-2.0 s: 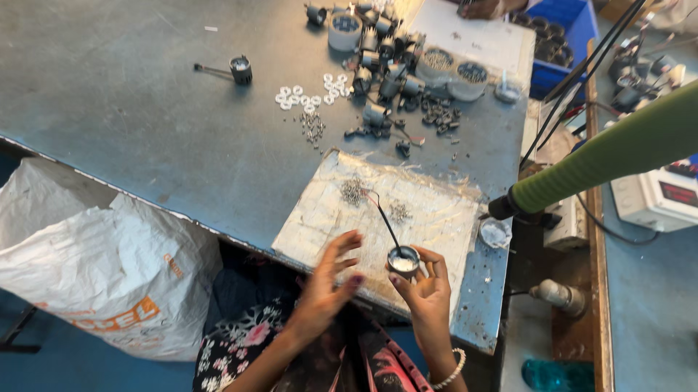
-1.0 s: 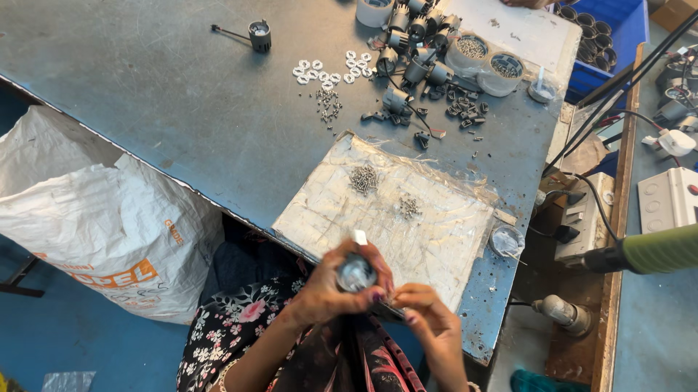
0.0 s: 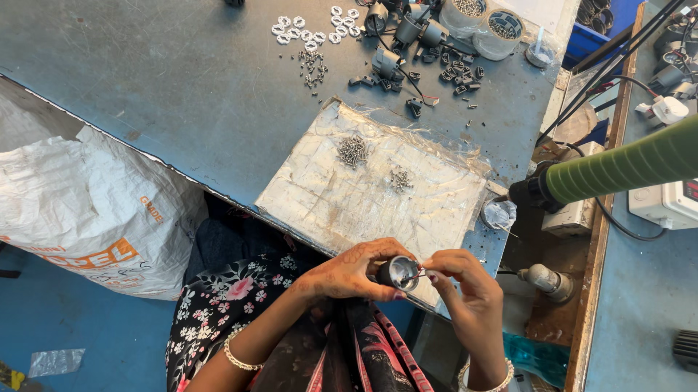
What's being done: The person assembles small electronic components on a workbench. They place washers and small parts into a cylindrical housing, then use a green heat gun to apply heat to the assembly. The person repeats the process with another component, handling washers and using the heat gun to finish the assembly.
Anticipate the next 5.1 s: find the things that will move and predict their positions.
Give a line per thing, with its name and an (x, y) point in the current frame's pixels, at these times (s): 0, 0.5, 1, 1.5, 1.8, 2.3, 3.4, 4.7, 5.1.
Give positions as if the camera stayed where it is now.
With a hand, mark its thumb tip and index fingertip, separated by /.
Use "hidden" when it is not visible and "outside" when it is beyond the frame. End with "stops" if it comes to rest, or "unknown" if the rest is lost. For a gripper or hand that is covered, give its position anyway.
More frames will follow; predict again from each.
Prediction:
dark cylindrical housing with cable: (398, 273) (398, 252) (392, 248) (393, 247) (396, 248) (395, 250) (394, 239) (392, 242) (389, 247)
white plastic ring washer: hidden hidden hidden hidden hidden hidden hidden (422, 236) (416, 271)
left hand: (399, 300)/(414, 268) (398, 279)/(410, 240) (395, 258)/(397, 243) (392, 253)/(388, 249) (393, 256)/(389, 245) (392, 252)/(398, 239) (401, 248)/(401, 241) (395, 236)/(394, 230) (393, 245)/(398, 236)
right hand: (430, 276)/(428, 267) (418, 258)/(415, 249) (410, 250)/(411, 243) (408, 252)/(412, 240) (411, 253)/(412, 244) (390, 274)/(413, 232) (356, 75)/(354, 59) (432, 239)/(426, 230) (426, 274)/(431, 272)

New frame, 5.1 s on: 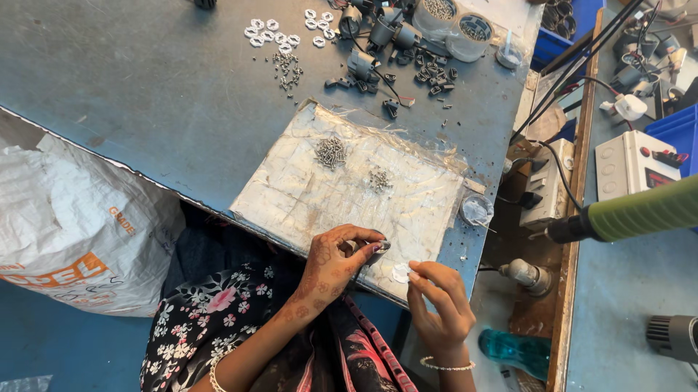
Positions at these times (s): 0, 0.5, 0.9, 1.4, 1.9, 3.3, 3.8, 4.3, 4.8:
white plastic ring washer: (401, 272) (387, 243) (385, 238) (382, 242) (382, 240) (379, 241) (377, 241) (379, 243) (378, 254)
left hand: (377, 248)/(382, 238) (375, 245)/(382, 234) (374, 242)/(381, 233) (371, 244)/(377, 238) (375, 241)/(374, 237) (375, 244)/(372, 239) (375, 245)/(370, 237) (375, 246)/(380, 230) (377, 256)/(379, 223)
right hand: (411, 274)/(416, 273) (397, 250)/(397, 242) (391, 245)/(390, 238) (389, 246)/(387, 242) (389, 249)/(388, 242) (385, 247)/(383, 244) (385, 249)/(381, 242) (385, 255)/(389, 244) (388, 261)/(385, 255)

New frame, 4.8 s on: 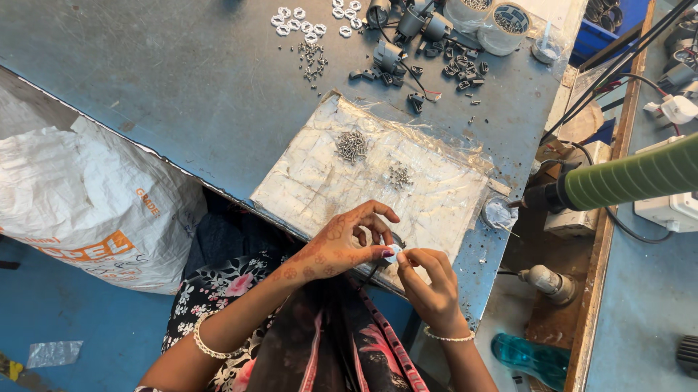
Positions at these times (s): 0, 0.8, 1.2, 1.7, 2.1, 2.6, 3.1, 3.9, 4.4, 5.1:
white plastic ring washer: (393, 253) (405, 240) (402, 237) (403, 244) (392, 246) (398, 236) (399, 233) (402, 242) stops
left hand: (391, 255)/(395, 222) (399, 245)/(400, 235) (394, 242)/(396, 232) unknown
right hand: (402, 261)/(400, 255) (412, 249)/(410, 240) (406, 246)/(403, 237) (407, 259)/(410, 247) (387, 266)/(396, 236) (387, 256)/(408, 228) (381, 253)/(403, 227) (500, 249)/(516, 239) (522, 234)/(525, 230) (522, 230)/(521, 227)

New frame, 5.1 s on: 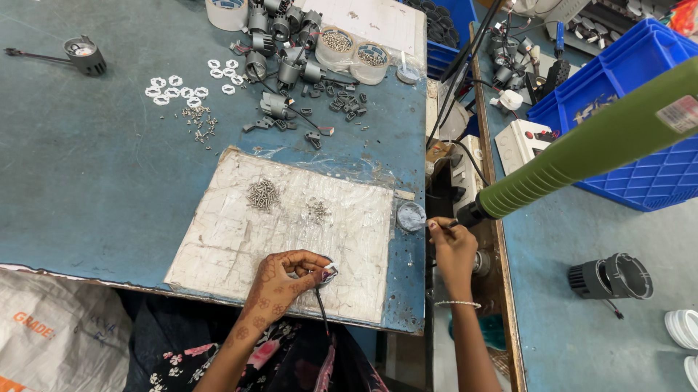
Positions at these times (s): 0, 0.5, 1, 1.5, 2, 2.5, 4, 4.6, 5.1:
thin paste applicator stick: (423, 223) (419, 227) (423, 230) (430, 227) (392, 258) (336, 281) (347, 272) (423, 237) (422, 237)
left hand: (327, 274)/(328, 265) (326, 275)/(327, 266) (327, 278)/(328, 267) (324, 275)/(324, 265) (321, 271)/(323, 262) (320, 270)/(321, 253) (321, 267)/(316, 251) (318, 270)/(314, 253) (317, 274)/(313, 267)
right hand: (433, 224)/(432, 221) (423, 232)/(423, 226) (435, 226)/(429, 227) (442, 229)/(440, 225) (405, 266)/(402, 260) (350, 296)/(351, 289) (365, 280)/(364, 273) (430, 244)/(428, 239) (407, 247)/(405, 235)

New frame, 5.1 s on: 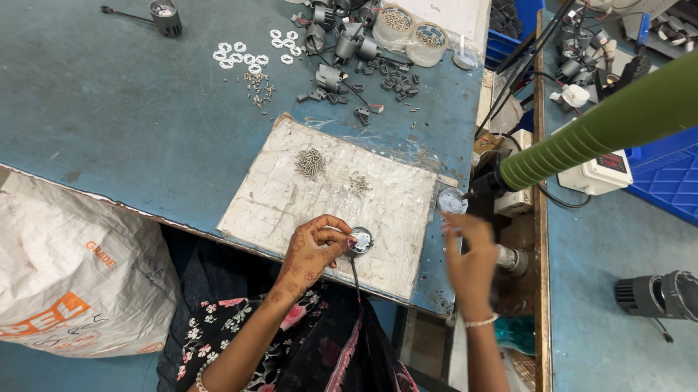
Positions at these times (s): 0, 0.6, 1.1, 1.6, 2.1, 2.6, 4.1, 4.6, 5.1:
dark cylindrical housing with cable: (359, 241) (359, 243) (361, 247) (361, 249) stops
left hand: (353, 242)/(350, 235) (353, 241)/(350, 236) (352, 254)/(355, 242) (347, 261)/(353, 247) (344, 262)/(354, 248) (350, 260)/(353, 250) (358, 255)/(356, 246) stops
right hand: (444, 230)/(443, 217) (373, 245)/(368, 233) (373, 247)/(368, 227) (373, 250)/(372, 231) (374, 252)/(369, 233) (373, 254)/(371, 242) (373, 253)/(373, 252) stops

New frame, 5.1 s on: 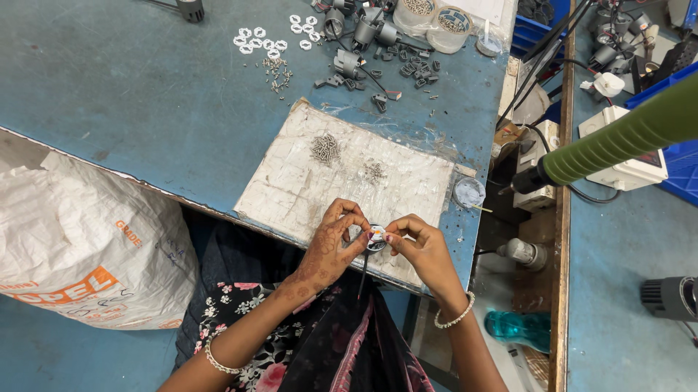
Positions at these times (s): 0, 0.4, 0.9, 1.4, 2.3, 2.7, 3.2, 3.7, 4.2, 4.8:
dark cylindrical housing with cable: (374, 238) (375, 239) (376, 239) (374, 239) (370, 253) (370, 261) (375, 267) (375, 267) (373, 262) (378, 257)
white plastic ring washer: (377, 234) (378, 235) (379, 234) (379, 236) (378, 250) (379, 259) (380, 274) (379, 276) (376, 261) (378, 254)
left hand: (371, 236)/(369, 232) (372, 236)/(369, 231) (373, 235)/(370, 230) (377, 259)/(366, 216) (373, 270)/(362, 232) (372, 279)/(364, 244) (369, 285)/(360, 252) (369, 283)/(353, 254) (371, 280)/(361, 247) (367, 275)/(378, 253)
right hand: (386, 239)/(385, 237) (387, 238)/(387, 236) (387, 237)/(388, 236) (388, 238)/(387, 237) (388, 252)/(389, 246) (388, 260)/(390, 256) (389, 282)/(391, 272) (391, 282)/(393, 275) (387, 266)/(391, 263) (389, 259)/(393, 255)

